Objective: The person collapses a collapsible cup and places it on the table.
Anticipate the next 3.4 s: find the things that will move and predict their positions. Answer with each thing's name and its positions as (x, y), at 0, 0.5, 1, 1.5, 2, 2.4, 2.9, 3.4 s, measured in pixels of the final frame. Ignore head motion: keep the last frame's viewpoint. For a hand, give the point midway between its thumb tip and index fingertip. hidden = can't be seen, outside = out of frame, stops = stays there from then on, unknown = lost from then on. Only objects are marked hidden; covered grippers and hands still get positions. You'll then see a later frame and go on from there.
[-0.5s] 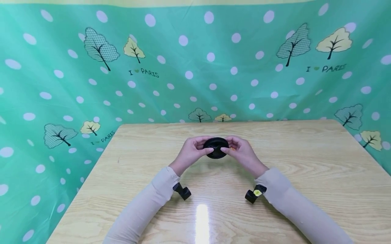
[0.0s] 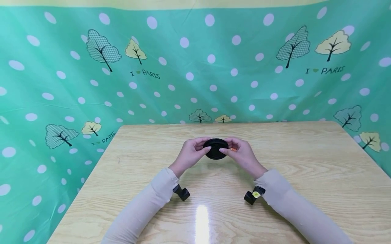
black collapsible cup: (216, 148) (216, 149) (215, 152) (216, 149) (216, 147) (214, 148) (211, 146) (191, 140)
left hand: (210, 145) (210, 146) (210, 150) (210, 154) (208, 146) (209, 147) (206, 146) (186, 139)

